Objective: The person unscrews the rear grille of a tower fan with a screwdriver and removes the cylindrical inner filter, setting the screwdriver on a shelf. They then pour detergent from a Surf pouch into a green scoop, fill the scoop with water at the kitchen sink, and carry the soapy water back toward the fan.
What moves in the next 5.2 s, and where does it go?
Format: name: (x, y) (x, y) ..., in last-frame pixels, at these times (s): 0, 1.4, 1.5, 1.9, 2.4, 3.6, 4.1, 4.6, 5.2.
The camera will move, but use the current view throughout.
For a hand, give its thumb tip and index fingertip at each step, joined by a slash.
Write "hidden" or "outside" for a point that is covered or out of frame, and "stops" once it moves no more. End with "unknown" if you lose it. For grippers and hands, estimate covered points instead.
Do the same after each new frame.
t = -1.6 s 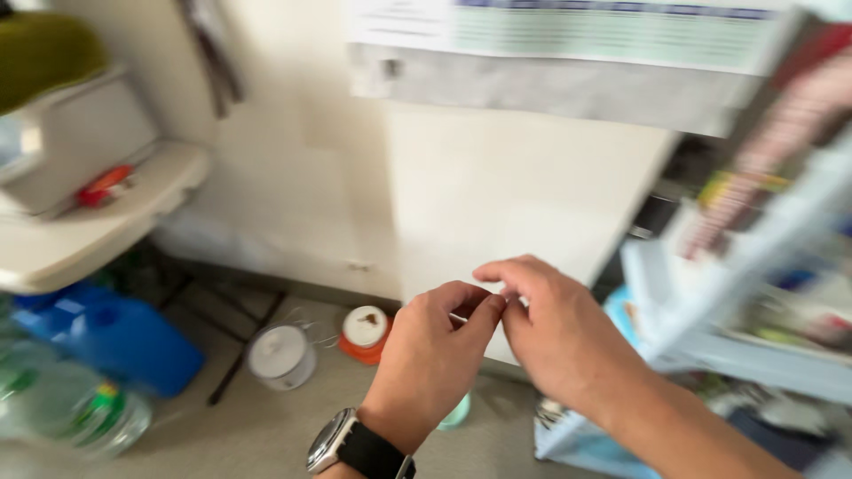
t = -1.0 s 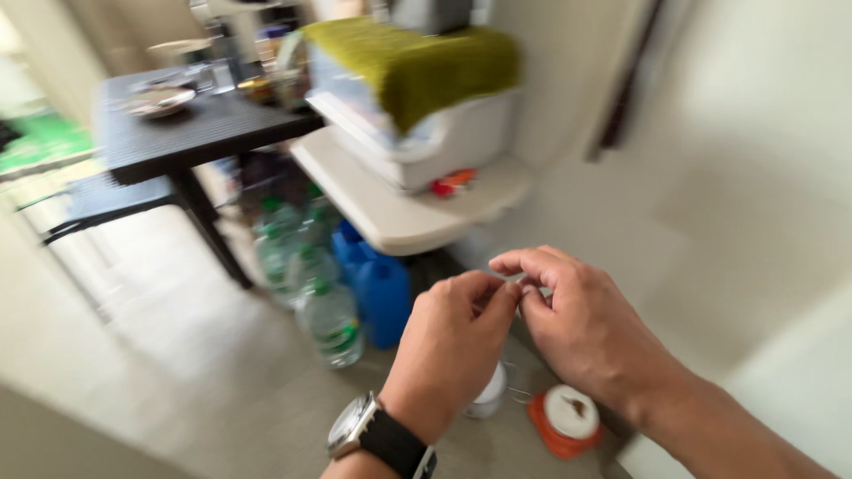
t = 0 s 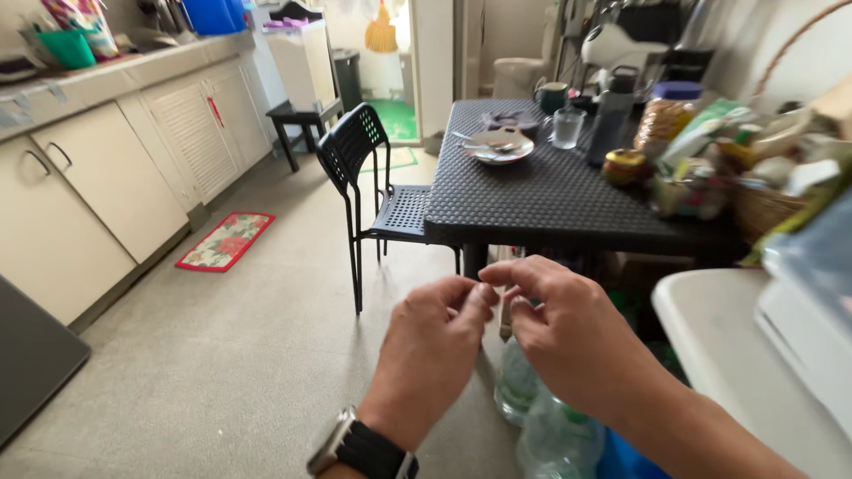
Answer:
left hand: (487, 289)/(489, 300) (171, 83)/(179, 99) (161, 76)/(170, 91) (134, 54)/(142, 69) (117, 28)/(123, 41) outside outside outside outside
right hand: (510, 298)/(486, 272) (197, 98)/(186, 93) (186, 90)/(175, 87) (158, 67)/(146, 64) (131, 36)/(123, 34) outside outside outside outside

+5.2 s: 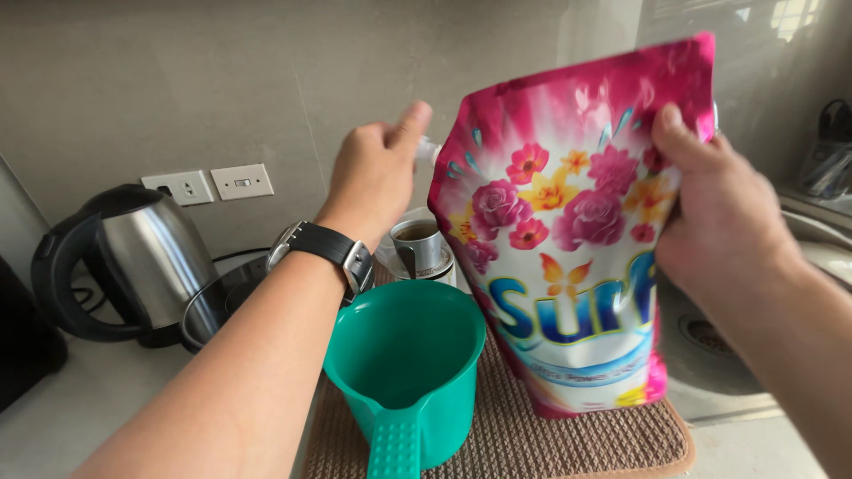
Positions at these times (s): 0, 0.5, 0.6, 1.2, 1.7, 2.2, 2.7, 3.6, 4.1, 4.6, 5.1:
pink Surf detergent pouch: (566, 237) (624, 211) (630, 209) (628, 234) (608, 239) (596, 235) (586, 222) (589, 161) (572, 179) (580, 187) (588, 210)
small white screw cap: (421, 148) (485, 302) (520, 339) (554, 349) hidden hidden hidden hidden hidden hidden hidden
left hand: (419, 103)/(408, 162) (442, 273)/(520, 308) (473, 303)/(537, 328) (513, 334)/(578, 314) (530, 310)/(598, 295) (544, 299)/(597, 278) (529, 288)/(592, 266) (523, 245)/(586, 217) (503, 255)/(562, 233) (510, 266)/(568, 242) (492, 302)/(541, 283)
right hand: (670, 109)/(649, 111) (695, 22)/(680, 31) (687, 26)/(663, 40) (589, 75)/(586, 43) (508, 97)/(513, 85) (488, 96)/(500, 90) (480, 83)/(504, 88) (489, 10)/(523, 18) (482, 34)/(512, 54) (498, 41)/(512, 36) (548, 28)/(551, 39)

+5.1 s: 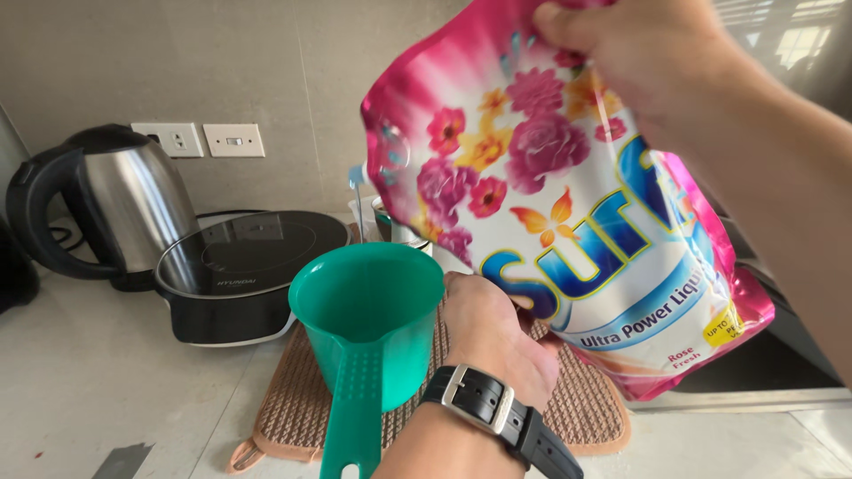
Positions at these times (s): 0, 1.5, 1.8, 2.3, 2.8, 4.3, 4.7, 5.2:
pink Surf detergent pouch: (559, 197) (574, 251) (575, 252) (563, 251) (566, 253) (564, 237) stops
green plastic scoop: (366, 325) (366, 325) (366, 325) (366, 325) (366, 325) outside outside (761, 289)
left hand: (460, 277)/(509, 264) (476, 85)/(465, 136) (475, 107)/(465, 133) (479, 114)/(443, 154) (485, 115)/(483, 127) outside outside (757, 325)/(752, 375)
right hand: (540, 11)/(543, 23) (690, 153)/(666, 153) (694, 160)/(664, 160) (686, 161)/(663, 166) (685, 160)/(653, 174) (849, 447)/(802, 424) outside (795, 257)/(770, 255)

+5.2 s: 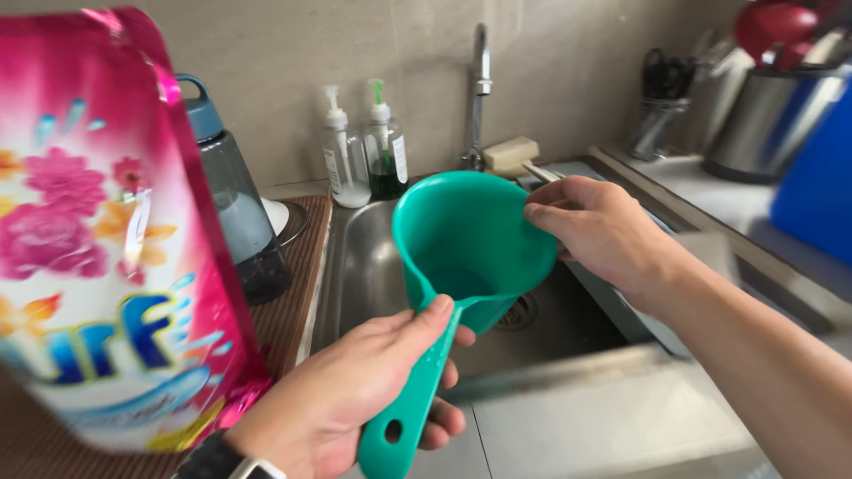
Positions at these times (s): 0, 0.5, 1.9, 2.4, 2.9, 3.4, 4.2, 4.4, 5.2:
green plastic scoop: (471, 253) (451, 224) (477, 218) (475, 227) (478, 220) (482, 222) (478, 237) stops
left hand: (442, 299)/(455, 354) (453, 251)/(451, 283) (479, 264)/(472, 278) (477, 272)/(465, 293) (475, 264)/(466, 279) (479, 268)/(471, 283) (482, 279)/(474, 295) stops
right hand: (530, 206)/(525, 205) (493, 146)/(488, 154) (515, 177)/(503, 172) (517, 179)/(505, 176) (518, 172)/(508, 171) (519, 171)/(509, 170) (518, 189)/(505, 187) stops

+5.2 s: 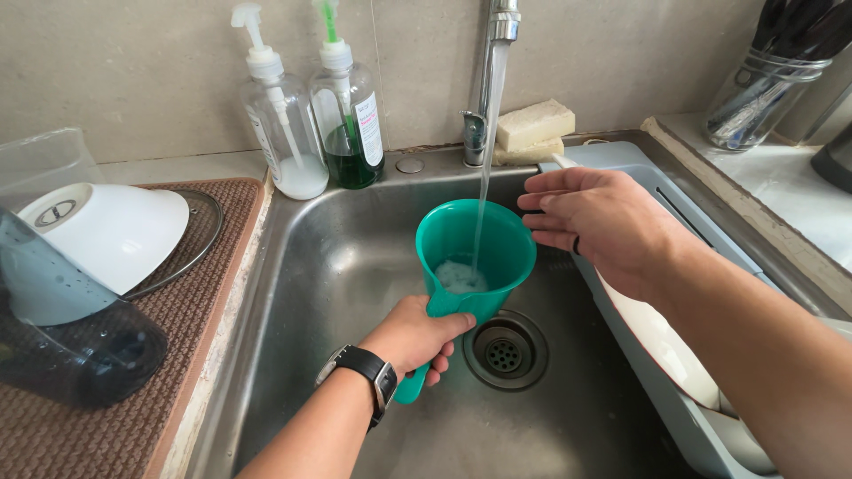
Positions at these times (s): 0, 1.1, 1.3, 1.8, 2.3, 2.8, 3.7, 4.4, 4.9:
left hand: (473, 320)/(461, 328) (471, 319)/(461, 327) (472, 317)/(458, 326) (470, 315)/(458, 327) (471, 319)/(461, 323) (471, 321)/(464, 318) (472, 292)/(457, 321) stops
right hand: (546, 199)/(526, 190) (534, 210)/(516, 199) (520, 212)/(509, 206) (517, 219)/(508, 214) (513, 220)/(503, 216) (520, 216)/(505, 206) (523, 118)/(510, 107) (532, 143)/(476, 108) (524, 144)/(467, 111)

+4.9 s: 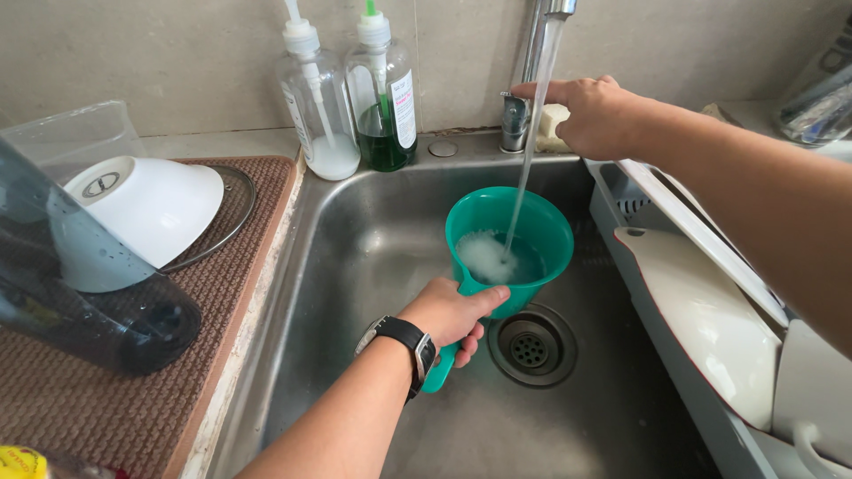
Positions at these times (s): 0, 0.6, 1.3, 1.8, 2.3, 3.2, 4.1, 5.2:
green plastic scoop: (507, 251) (507, 253) (509, 254) (508, 254) (510, 254) (514, 259) (522, 251) (485, 284)
chrome faucet lever: (514, 113) (514, 113) (514, 113) (514, 113) (514, 113) (514, 113) (521, 117) (511, 139)
left hand: (506, 289)/(481, 318) (507, 292)/(482, 320) (507, 292)/(483, 323) (507, 292)/(484, 322) (506, 293)/(486, 319) (507, 294)/(488, 320) (516, 294)/(490, 316) (476, 357)/(455, 386)
right hand: (571, 129)/(511, 91) (577, 131)/(514, 95) (579, 131)/(507, 93) (582, 133)/(514, 95) (580, 134)/(515, 95) (583, 134)/(517, 95) (586, 133)/(520, 93) (639, 179)/(618, 135)

